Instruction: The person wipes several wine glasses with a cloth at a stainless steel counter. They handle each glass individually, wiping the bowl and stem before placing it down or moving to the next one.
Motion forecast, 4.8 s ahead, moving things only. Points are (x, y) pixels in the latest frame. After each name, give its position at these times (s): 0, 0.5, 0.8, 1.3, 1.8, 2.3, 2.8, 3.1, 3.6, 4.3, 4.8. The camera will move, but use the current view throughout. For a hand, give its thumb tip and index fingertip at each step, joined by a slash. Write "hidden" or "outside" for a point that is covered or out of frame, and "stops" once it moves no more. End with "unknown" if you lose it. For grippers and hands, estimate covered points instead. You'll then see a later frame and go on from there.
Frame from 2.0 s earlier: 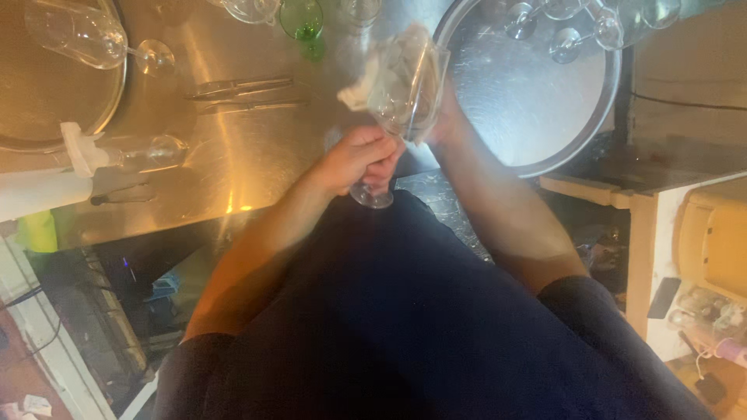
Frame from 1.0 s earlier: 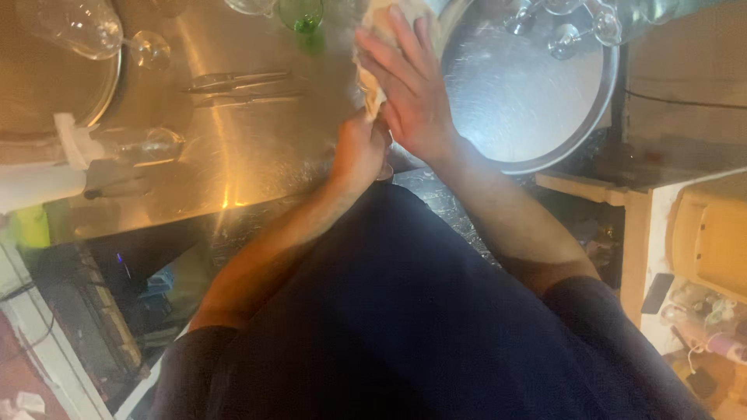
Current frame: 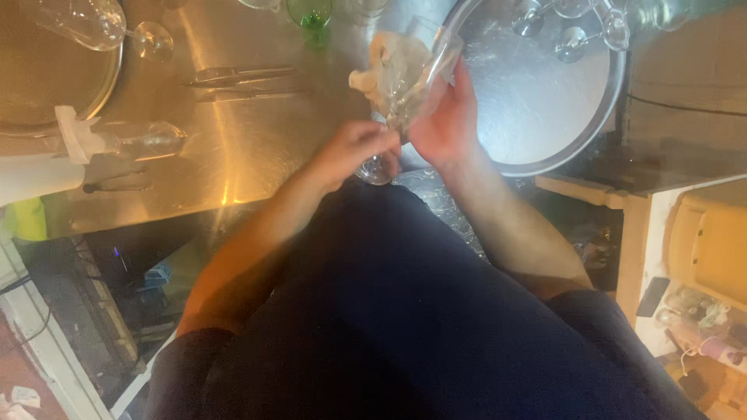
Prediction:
clear wine glass: (409, 103) (341, 80) (337, 90) (350, 97) (375, 91) (387, 92) (386, 104) (381, 88) (398, 104) (387, 101) (374, 84)
off-white wiping cloth: (391, 76) (388, 92) (430, 71) (373, 96) (352, 87) (380, 93) (381, 102) (385, 87) (374, 101) (369, 85) (400, 69)
left hand: (396, 140)/(398, 158) (346, 136)/(354, 147) (343, 156)/(349, 175) (347, 148)/(355, 168) (357, 137)/(356, 133) (373, 141)/(368, 165) (379, 155)/(377, 177) (363, 132)/(355, 142) (387, 155)/(383, 172) (378, 143)/(371, 165) (356, 128)/(344, 137)
right hand: (455, 58)/(406, 56) (411, 88)/(402, 86) (422, 73)/(394, 72) (381, 73)/(325, 87) (418, 48)/(353, 58) (417, 53)/(372, 58) (413, 59)/(354, 67) (412, 54)/(385, 68) (416, 59)/(359, 59) (395, 54)/(356, 46) (427, 53)/(414, 44)

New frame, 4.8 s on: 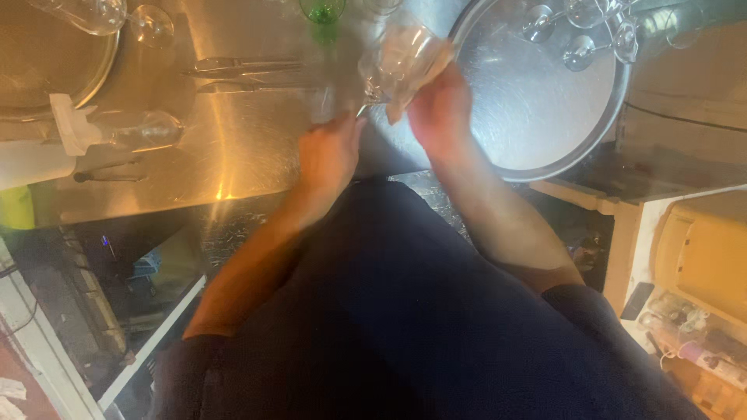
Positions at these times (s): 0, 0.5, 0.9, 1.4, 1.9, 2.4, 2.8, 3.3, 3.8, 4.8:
clear wine glass: (383, 84) (373, 85) (381, 86) (384, 81) (388, 99) (390, 110) (375, 86) (342, 75) (344, 95) (386, 99)
off-white wiping cloth: (411, 70) (474, 49) (385, 89) (361, 86) (383, 92) (398, 96) (384, 82) (434, 99) (407, 120) (429, 80)
left hand: (362, 127)/(350, 136) (361, 139)/(371, 139) (365, 143)/(375, 146) (366, 144)/(372, 158) (378, 147)/(378, 166) (381, 159)/(381, 172) (362, 123)/(365, 139) (339, 131)/(335, 154) (345, 149)/(348, 169) (367, 143)/(353, 153)
right hand: (440, 55)/(427, 45) (486, 59)/(472, 65) (395, 94)/(393, 82) (365, 74)/(373, 92) (403, 64)/(370, 57) (417, 49)/(361, 54) (404, 80)/(383, 79) (467, 74)/(414, 64) (501, 87)/(499, 82) (423, 92)/(439, 40)

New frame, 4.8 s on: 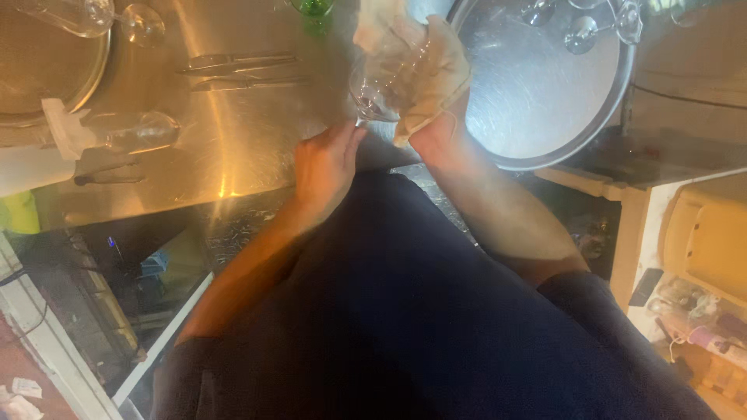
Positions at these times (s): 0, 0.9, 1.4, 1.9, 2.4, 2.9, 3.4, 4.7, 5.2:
clear wine glass: (379, 91) (393, 78) (365, 71) (339, 72) (368, 88) (320, 56) (339, 59) (377, 95) (405, 121)
off-white wiping cloth: (420, 70) (413, 46) (493, 36) (413, 70) (406, 68) (397, 98) (408, 120) (361, 66) (406, 81)
left hand: (361, 136)/(347, 148) (375, 124)/(360, 144) (348, 120)/(335, 122) (343, 119)/(345, 140) (368, 135)/(365, 159) (360, 113)/(334, 116) (368, 121)/(348, 121) (368, 134)/(358, 159) (391, 161)/(382, 183)
right hand: (415, 82)/(428, 27) (444, 26)/(410, 39) (491, 38)/(485, 28) (428, 87)/(400, 78) (405, 41)/(362, 28) (389, 143)/(394, 167) (378, 119)/(371, 147) (389, 63)/(379, 67) (430, 38)/(390, 66)

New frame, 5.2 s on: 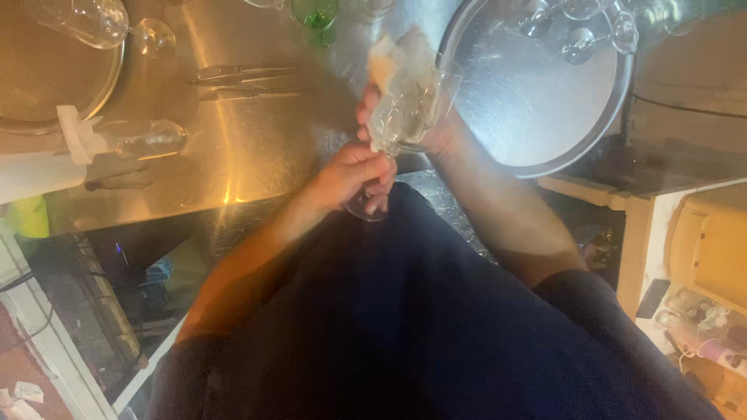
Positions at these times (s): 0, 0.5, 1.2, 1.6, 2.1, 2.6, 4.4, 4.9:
clear wine glass: (403, 126) (360, 62) (390, 74) (406, 70) (388, 77) (411, 78) (285, 106) (313, 123)
off-white wiping cloth: (403, 87) (396, 92) (390, 109) (378, 98) (366, 114) (376, 119) (417, 99) (414, 128)
left hand: (389, 165)/(381, 186) (356, 112)/(344, 129) (375, 151)/(366, 134) (371, 149)/(355, 125) (359, 147)/(352, 133) (369, 156)/(351, 116) (308, 87)/(315, 80) (353, 122)/(329, 142)
right hand: (426, 46)/(387, 73) (407, 87)/(406, 93) (378, 96)/(381, 91) (379, 83)/(377, 88) (373, 95)/(369, 95) (351, 116)/(364, 98) (504, 96)/(445, 130) (392, 101)/(376, 123)

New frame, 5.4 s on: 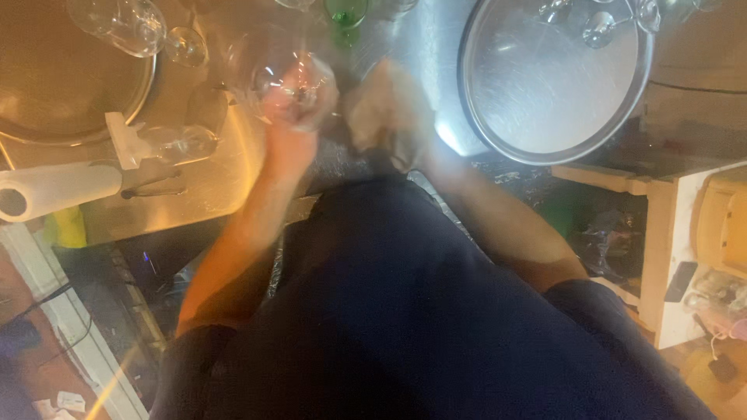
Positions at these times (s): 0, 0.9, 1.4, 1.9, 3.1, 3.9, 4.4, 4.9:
clear wine glass: (286, 84) (404, 80) (418, 75) (402, 86) (396, 122) (383, 124) (396, 115) (397, 106)
off-white wiping cloth: (389, 113) (384, 155) (426, 60) (459, 70) (439, 131) (424, 143) (437, 128) (448, 115)
left hand: (316, 93)/(314, 73) (395, 114)/(392, 122) (398, 118)/(394, 130) (366, 102)/(354, 113) (313, 95)/(324, 109) (314, 93)/(323, 99) (315, 95)/(329, 90) (309, 93)/(319, 88)
right hand: (383, 145)/(381, 143) (383, 98)/(383, 95) (456, 68)/(444, 65) (493, 71)/(465, 69) (452, 126)/(425, 131) (438, 178)/(414, 148) (451, 146)/(419, 127) (494, 118)/(450, 112)

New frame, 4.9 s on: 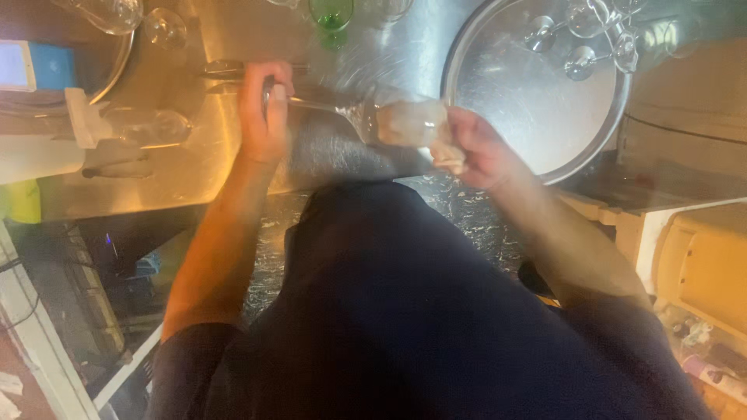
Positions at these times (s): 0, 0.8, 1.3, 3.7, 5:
clear wine glass: (368, 114) (343, 101) (319, 110) (299, 173) (264, 162)
off-white wiping cloth: (418, 128) (414, 83) (362, 128) (327, 193) (304, 181)
blue and white card terminal: (32, 66) (32, 66) (32, 66) (32, 66) outside
left hand: (277, 90)/(290, 86) (265, 104)/(268, 102) (235, 96)/(245, 96) unknown
right hand: (461, 138)/(421, 126) (418, 86)/(421, 107) (378, 137)/(362, 136) (330, 195)/(329, 195) (283, 188)/(311, 179)

